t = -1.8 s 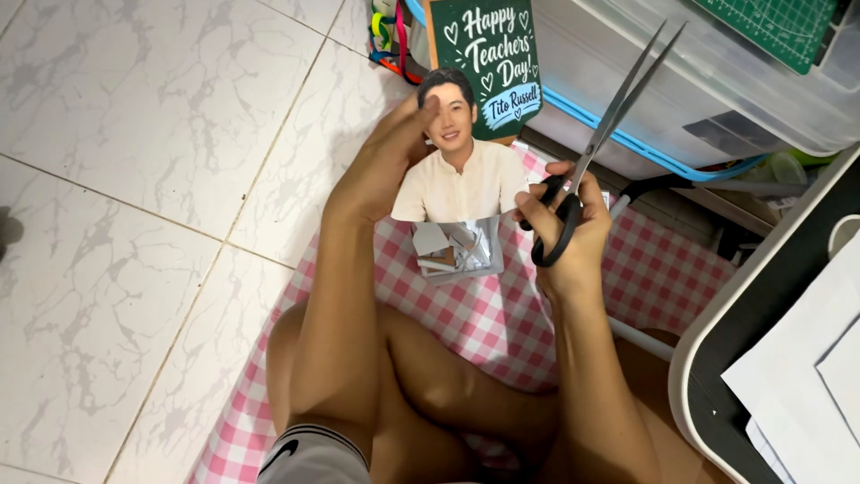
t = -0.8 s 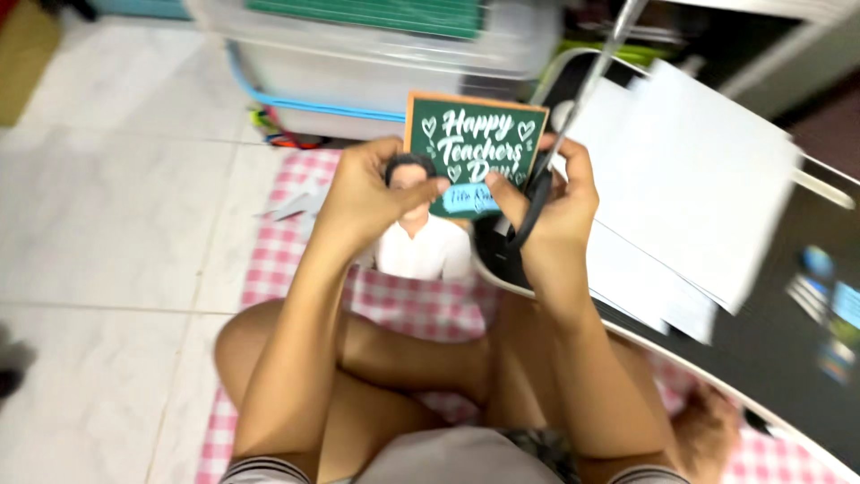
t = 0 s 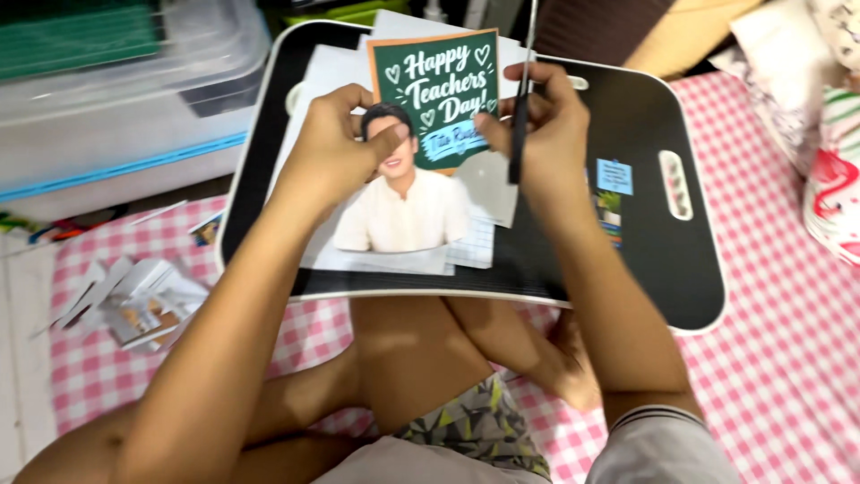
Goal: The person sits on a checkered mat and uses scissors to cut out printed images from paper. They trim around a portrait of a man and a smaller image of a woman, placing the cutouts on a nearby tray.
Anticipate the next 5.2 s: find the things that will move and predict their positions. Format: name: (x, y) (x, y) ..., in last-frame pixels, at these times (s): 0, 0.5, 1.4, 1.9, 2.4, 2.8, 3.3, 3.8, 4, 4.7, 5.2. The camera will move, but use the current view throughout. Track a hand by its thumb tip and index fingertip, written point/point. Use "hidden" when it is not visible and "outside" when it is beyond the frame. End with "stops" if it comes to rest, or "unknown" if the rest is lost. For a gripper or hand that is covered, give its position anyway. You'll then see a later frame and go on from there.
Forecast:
black-handled scissors: (524, 81) (672, 37) (682, 56) (653, 71) (639, 82) (639, 85) (649, 80) (622, 73) (570, 94) (265, 255) (197, 249)
man's portrait cutout with Happy Teachers Day chalkboard: (419, 141) (594, 75) (617, 82) (599, 105) (593, 120) (592, 120) (596, 121) (601, 168) (601, 168) hidden hidden
small globe cutout: hidden hidden (559, 145) (557, 152) (555, 154) (553, 168) (551, 184) (569, 203) (569, 203) hidden hidden
blue note cutout: (614, 176) (614, 176) (614, 176) (611, 181) (609, 190) (608, 204) (623, 218) (623, 218) (623, 218) hidden hidden
small plant and book stack cutout: (609, 219) (609, 219) (609, 219) (599, 225) (598, 236) (594, 257) (597, 255) (615, 268) (615, 268) hidden hidden
left hand: (404, 131)/(389, 118) (502, 95)/(487, 62) (572, 225)/(583, 198) (583, 243)/(590, 199) (574, 248)/(589, 208) (576, 271)/(590, 229) (570, 296)/(588, 247) (596, 292)/(593, 227) (606, 292)/(585, 231) (156, 289)/(151, 254) (145, 293)/(142, 283)
right hand: (478, 119)/(509, 75) (627, 58)/(652, 28) (649, 80)/(676, 52) (623, 100)/(646, 69) (620, 122)/(639, 90) (620, 123)/(640, 94) (625, 120)/(651, 93) (603, 106)/(619, 75) (549, 133)/(559, 95) (269, 296)/(266, 269) (196, 283)/(206, 261)

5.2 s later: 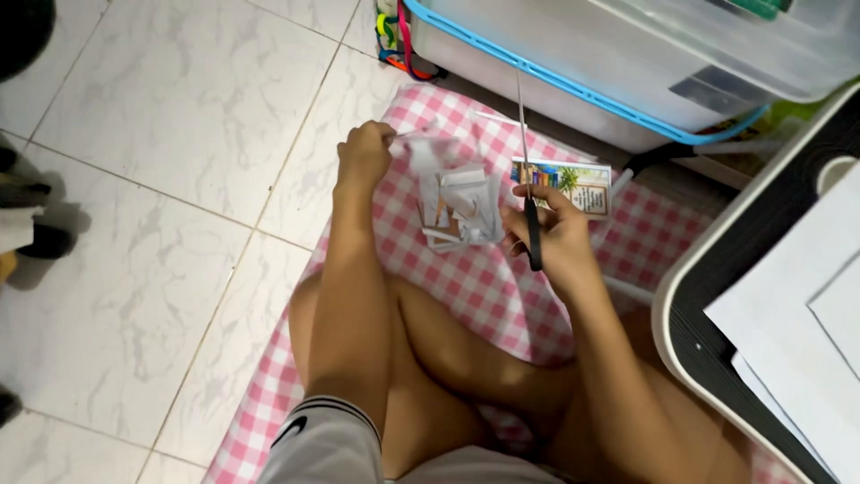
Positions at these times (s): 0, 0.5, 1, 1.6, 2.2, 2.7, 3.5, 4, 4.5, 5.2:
black-handled scissors: (527, 181) (557, 159) (583, 164) (571, 138) (553, 139) (614, 87) (483, 186) (475, 170) stops
pink and orange printout of a woman: (419, 151) (479, 129) (461, 123) (450, 169) (450, 169) (450, 169) (450, 169) (450, 169) (450, 169) hidden
small pencil cup cutout with lettering: hidden hidden (524, 168) (509, 168) (505, 153) (482, 133) (437, 104) (450, 114) (468, 115) (464, 124)
orange paper strip: hidden hidden (478, 193) (492, 218) (507, 181) (523, 143) (500, 83) (517, 103) (545, 97) (535, 102)
left hand: (390, 145)/(392, 133) (447, 180)/(459, 173) (430, 169)/(441, 168) (456, 164)/(453, 156) (485, 177)/(487, 153) (478, 124)/(477, 130) (431, 99)/(441, 104) (443, 109)/(449, 115) (463, 114)/(462, 122) (457, 119)/(458, 131)
right hand: (506, 213)/(514, 193) (506, 182)/(537, 160) (529, 178)/(560, 163) (521, 177)/(548, 142) (516, 170)/(536, 131) (564, 135)/(613, 96) (487, 225)/(473, 215) (475, 200)/(459, 197) (500, 183)/(462, 183) (499, 201)/(453, 187)

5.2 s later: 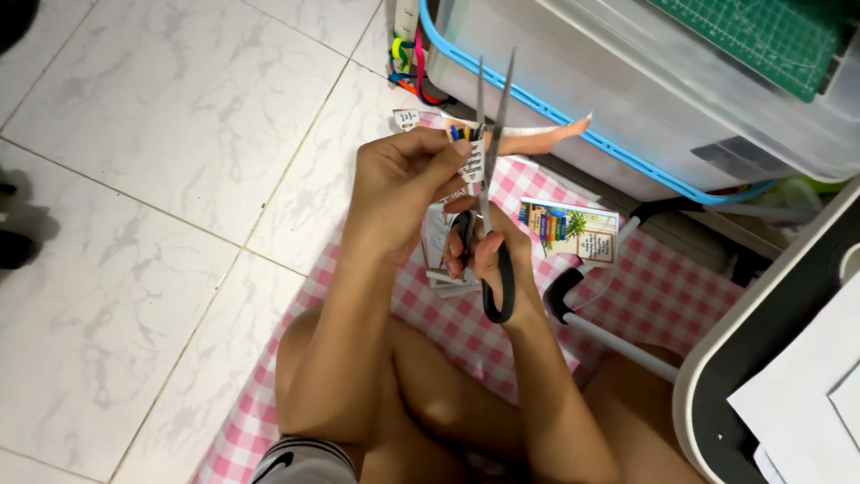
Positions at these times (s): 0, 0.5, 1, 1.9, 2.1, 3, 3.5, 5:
small pencil cup cutout with lettering: (469, 152) (469, 147) (470, 151) (472, 150) (471, 149) (476, 157) (469, 160) (460, 169)
orange paper strip: (544, 138) (541, 136) (540, 137) (540, 137) (542, 138) (552, 152) (555, 163) (548, 190)
left hand: (463, 146)/(461, 159) (464, 142)/(466, 158) (466, 144)/(467, 159) (466, 143)/(468, 155) (466, 143)/(466, 154) (468, 156)/(471, 162) (463, 155)/(464, 156) (456, 164)/(458, 164)
right hand: (503, 241)/(448, 211) (497, 240)/(447, 208) (496, 244)/(452, 212) (482, 243)/(453, 217) (482, 243)/(453, 219) (504, 239)/(460, 213) (508, 250)/(462, 220) (511, 262)/(465, 236)

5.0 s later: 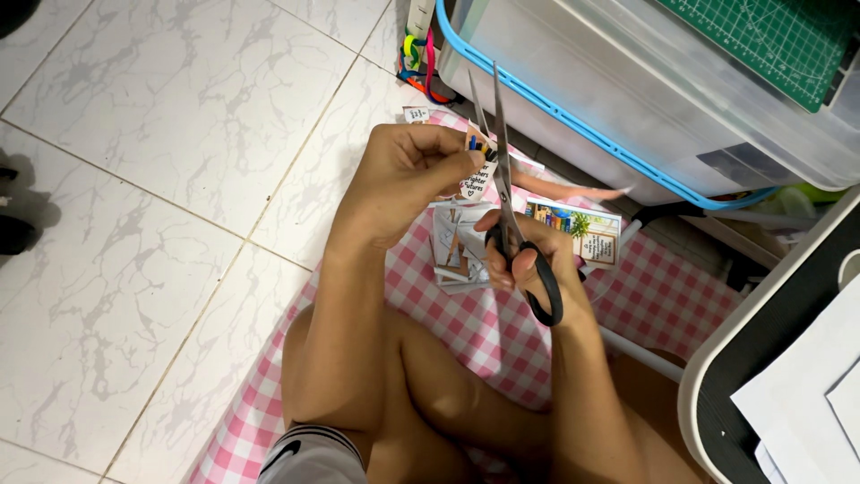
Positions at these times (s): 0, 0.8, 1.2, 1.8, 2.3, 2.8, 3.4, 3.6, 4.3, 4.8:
black-handled scissors: (505, 195) (514, 197) (514, 198) (511, 197) (506, 210) (499, 233) (567, 181) (581, 175) (508, 218) (508, 216)
small pencil cup cutout with lettering: (480, 165) (504, 166) (513, 165) (512, 165) (508, 182) (495, 211) (499, 196) (509, 191) (497, 157) (493, 164)
orange paper strip: (567, 190) (574, 161) (578, 150) (573, 142) (555, 173) hidden hidden hidden (529, 223) (529, 223)
left hand: (477, 161)/(478, 161) (498, 160)/(496, 168) (502, 157)/(504, 165) (504, 158)/(506, 168) (499, 178)/(498, 186) (493, 205)/(489, 205) (499, 205)/(497, 195) (503, 198)/(499, 195) (497, 156)/(490, 167) (497, 163)/(493, 168)
right hand: (532, 259)/(480, 233) (540, 250)/(476, 220) (537, 246)/(479, 213) (527, 240)/(474, 210) (517, 241)/(471, 226) (507, 255)/(467, 253) (520, 206)/(535, 182) (530, 198)/(545, 179) (512, 255)/(476, 239) (513, 258)/(476, 239)

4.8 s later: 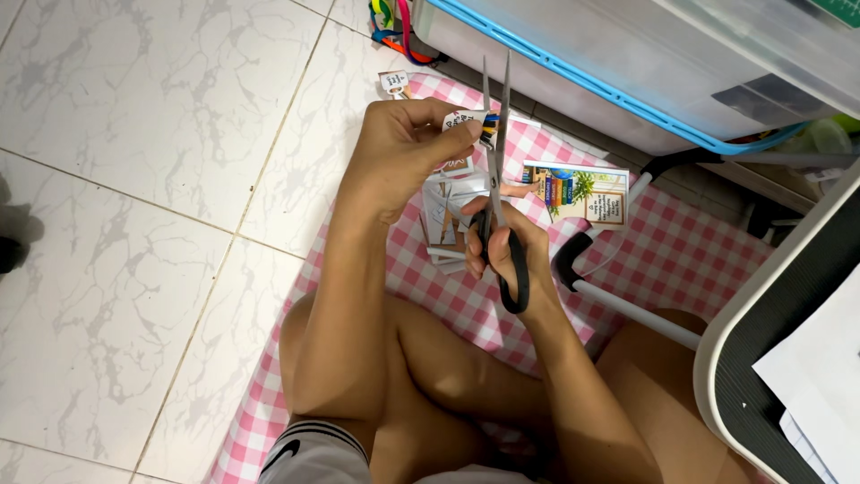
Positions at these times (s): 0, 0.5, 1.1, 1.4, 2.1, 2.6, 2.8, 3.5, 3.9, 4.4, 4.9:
black-handled scissors: (494, 186) (493, 183) (502, 180) (503, 180) (498, 182) (498, 182) (498, 181) (505, 173) (510, 172) stops
small pencil cup cutout with lettering: (473, 128) (471, 129) (483, 122) (485, 119) (481, 118) (482, 121) (481, 121) (494, 121) (496, 122) (504, 120) (507, 118)
left hand: (477, 127)/(474, 133) (476, 130)/(472, 131) (479, 127)/(476, 131) (478, 120)/(476, 123) (475, 117)/(473, 121) (473, 119)/(470, 129) (474, 120)/(470, 124) (480, 114)/(473, 117) (482, 120)/(477, 120) (488, 125)/(485, 123) (491, 125)/(488, 123)
right hand: (502, 232)/(465, 213) (498, 232)/(464, 212) (506, 230)/(471, 207) (505, 229)/(473, 207) (502, 232)/(471, 212) (504, 230)/(471, 211) (503, 231)/(470, 210) (523, 228)/(472, 203) (537, 220)/(475, 199) (535, 220)/(479, 195) (529, 222)/(481, 192)

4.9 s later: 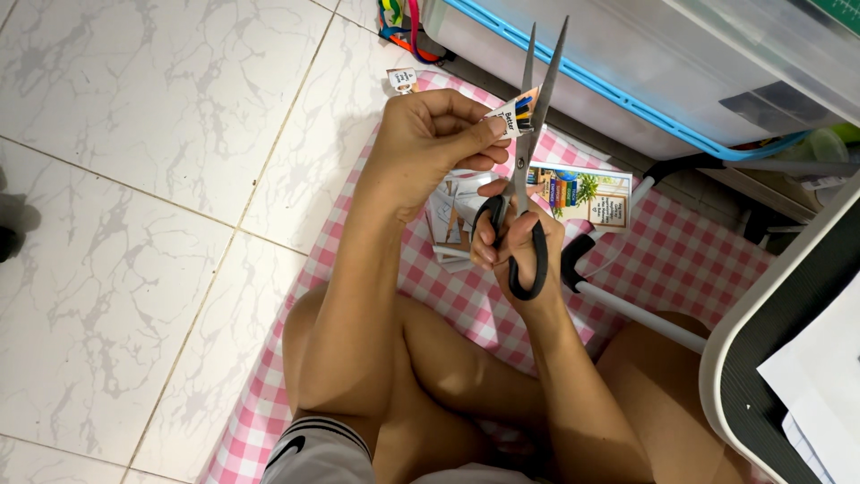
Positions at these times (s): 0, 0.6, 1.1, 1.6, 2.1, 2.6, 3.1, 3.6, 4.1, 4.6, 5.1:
small pencil cup cutout with lettering: (515, 117) (520, 120) (519, 119) (512, 117) (517, 127) (504, 123) (502, 125) (502, 128) (513, 126) (522, 128) (533, 135)
left hand: (499, 124)/(496, 121) (504, 130)/(504, 129) (503, 132)/(504, 131) (496, 122)/(494, 119) (500, 132)/(499, 129) (490, 113)/(486, 112) (490, 109)/(486, 113) (492, 114)/(484, 116) (499, 125)/(492, 125) (504, 132)/(502, 134) (517, 143)/(514, 147)

